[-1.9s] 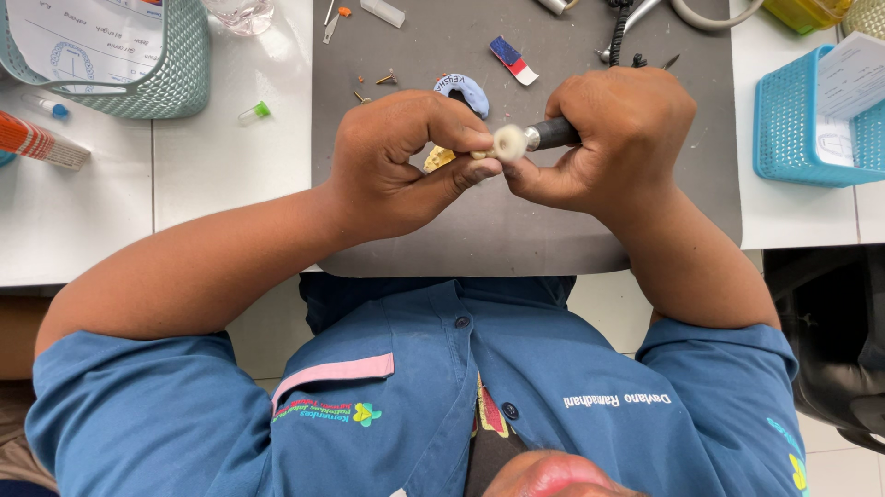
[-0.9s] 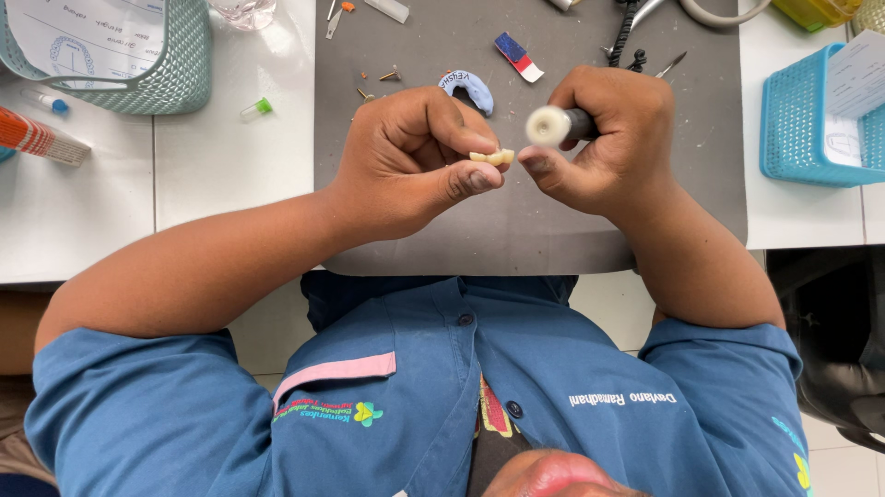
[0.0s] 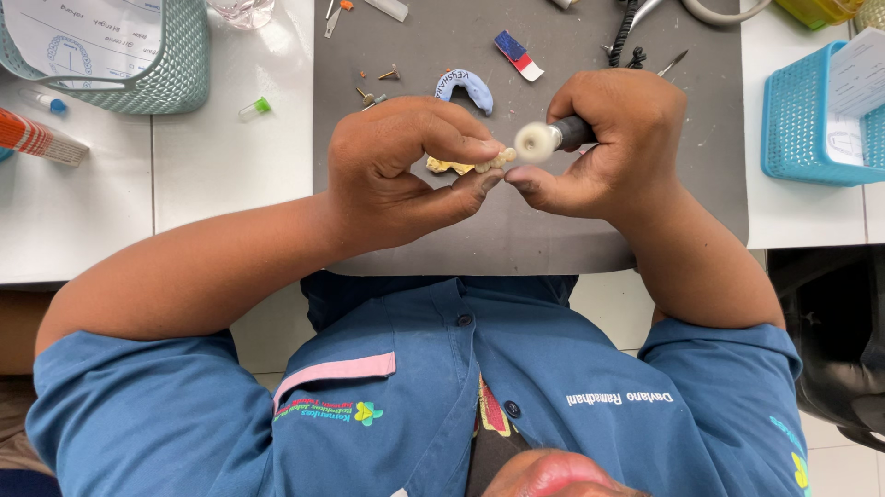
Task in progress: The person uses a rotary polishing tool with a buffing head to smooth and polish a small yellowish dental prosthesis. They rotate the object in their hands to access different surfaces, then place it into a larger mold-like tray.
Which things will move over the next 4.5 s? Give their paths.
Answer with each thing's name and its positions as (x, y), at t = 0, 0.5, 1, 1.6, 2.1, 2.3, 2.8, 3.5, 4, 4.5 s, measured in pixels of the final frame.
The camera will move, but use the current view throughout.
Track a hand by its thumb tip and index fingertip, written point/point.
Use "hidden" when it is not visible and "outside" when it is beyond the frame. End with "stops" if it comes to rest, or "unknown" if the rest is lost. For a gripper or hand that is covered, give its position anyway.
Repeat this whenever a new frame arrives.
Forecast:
black rotary polishing handpiece with buffing head: (568, 134) (558, 142) (555, 141) (555, 144) (556, 139) (558, 140) (556, 141) (553, 148) stops

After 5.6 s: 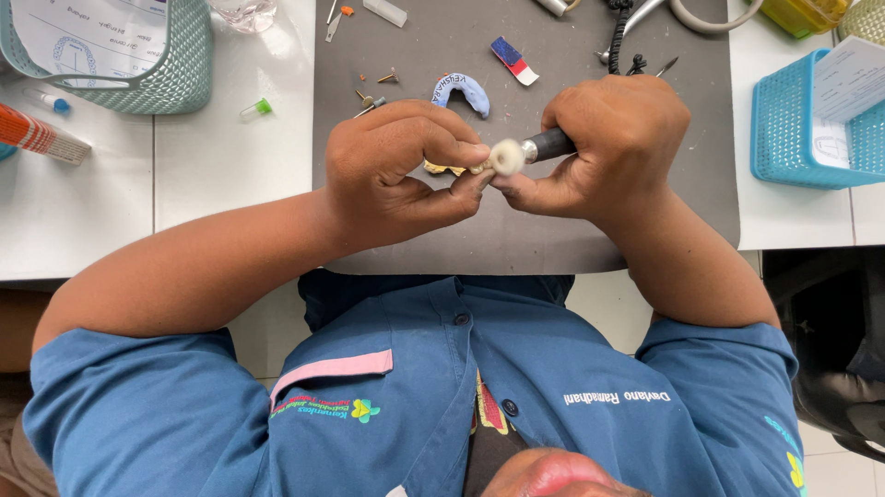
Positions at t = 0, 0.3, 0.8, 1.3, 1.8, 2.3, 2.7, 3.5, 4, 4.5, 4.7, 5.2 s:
black rotary polishing handpiece with buffing head: (549, 144) (551, 140) (551, 142) (548, 146) (546, 144) outside (587, 71) (554, 130) (545, 137) stops
small yellowish dental prosthesis: (481, 166) (481, 165) (481, 169) (479, 169) (478, 164) (467, 118) (460, 119) (483, 148) (478, 162) stops
left hand: (483, 171)/(472, 154) (484, 172)/(472, 153) (486, 172)/(471, 156) (484, 172)/(471, 156) (481, 166)/(469, 150) (466, 131)/(454, 118) (462, 126)/(453, 116) (481, 160)/(471, 145) (479, 168)/(469, 151) stops
right hand: (489, 169)/(565, 141) (489, 168)/(566, 140) (491, 172)/(569, 142) (489, 172)/(564, 141) (491, 165)/(566, 138) (568, 45)/(638, 43) (521, 104)/(582, 83) (492, 160)/(561, 134) (489, 158)/(561, 140) (486, 158)/(558, 136) stops

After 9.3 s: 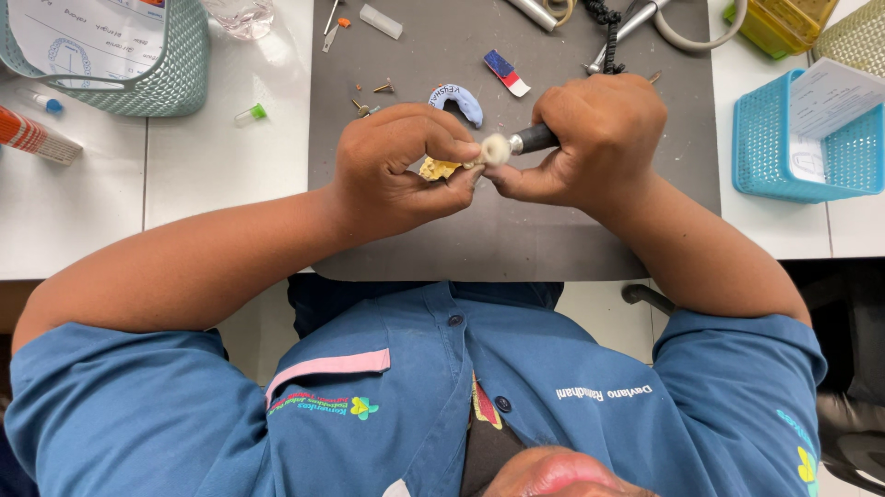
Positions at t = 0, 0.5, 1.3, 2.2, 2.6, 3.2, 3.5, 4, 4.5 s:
black rotary polishing handpiece with buffing head: (535, 138) (532, 144) (532, 146) (550, 133) (537, 144) (555, 55) (523, 99) (522, 130) (527, 132)
small yellowish dental prosthesis: (474, 162) (472, 163) (472, 164) (474, 155) (474, 161) (459, 116) (444, 92) (437, 55) (392, 127)
left hand: (477, 169)/(465, 153) (476, 170)/(464, 154) (474, 170)/(463, 155) (474, 168)/(460, 151) (473, 172)/(462, 155) (458, 128)/(443, 118) (446, 104)/(431, 95) (436, 70)/(426, 55) (378, 137)/(369, 114)
right hand: (482, 155)/(556, 134) (480, 153)/(555, 137) (483, 154)/(555, 138) (487, 161)/(563, 128) (482, 156)/(556, 137) (541, 88)/(562, 79) (530, 122)/(530, 95) (496, 128)/(497, 95) (453, 185)/(452, 143)

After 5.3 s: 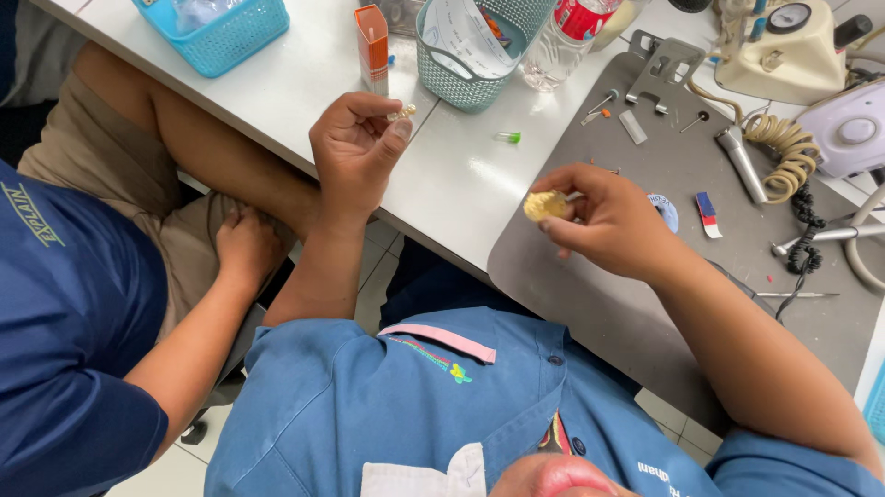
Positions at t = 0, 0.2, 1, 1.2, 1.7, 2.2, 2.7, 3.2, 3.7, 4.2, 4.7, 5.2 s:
small yellowish dental prosthesis: (401, 113) (401, 118) (390, 83) (388, 81) (398, 93) (405, 97) (410, 96) (411, 98) (412, 98) (405, 102) (409, 92) (411, 102)
yellow dental cast: (548, 207) (505, 170) (496, 168) (494, 169) (494, 169) (505, 161) (638, 119) (767, 147) (601, 130) (511, 170) (506, 171) (495, 176)
left hand: (406, 125)/(396, 111) (407, 124)/(396, 109) (395, 99)/(377, 93) (391, 99)/(377, 95) (402, 105)/(386, 94) (410, 108)/(394, 96) (415, 107)/(399, 94) (420, 108)/(400, 96) (418, 108)/(402, 94) (409, 112)/(396, 100) (408, 107)/(398, 98) (407, 113)/(401, 108)
right hand: (544, 226)/(532, 195) (502, 188)/(500, 159) (490, 182)/(486, 152) (490, 183)/(485, 152) (489, 182)/(485, 152) (498, 173)/(494, 143) (598, 129)/(624, 102) (698, 149)/(750, 122) (583, 146)/(582, 110) (508, 175)/(489, 154) (501, 177)/(484, 156) (495, 181)/(479, 160)

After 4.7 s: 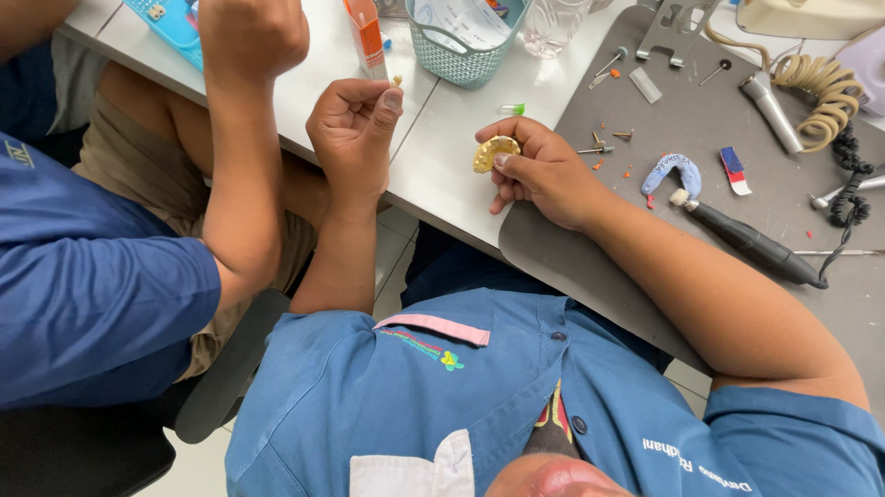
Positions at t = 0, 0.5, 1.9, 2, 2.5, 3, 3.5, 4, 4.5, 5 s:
small yellowish dental prosthesis: (396, 81) (395, 93) (334, 67) (337, 68) (342, 70) (324, 61) (291, 50) (255, 37) (215, 23) hidden
left hand: (396, 97)/(386, 89) (396, 104)/(389, 99) (340, 80)/(320, 100) (343, 82)/(323, 101) (349, 85)/(328, 99) (328, 81)/(312, 92) (316, 78)/(303, 90) (340, 81)/(323, 85) (415, 104)/(407, 100) (448, 129)/(444, 111)

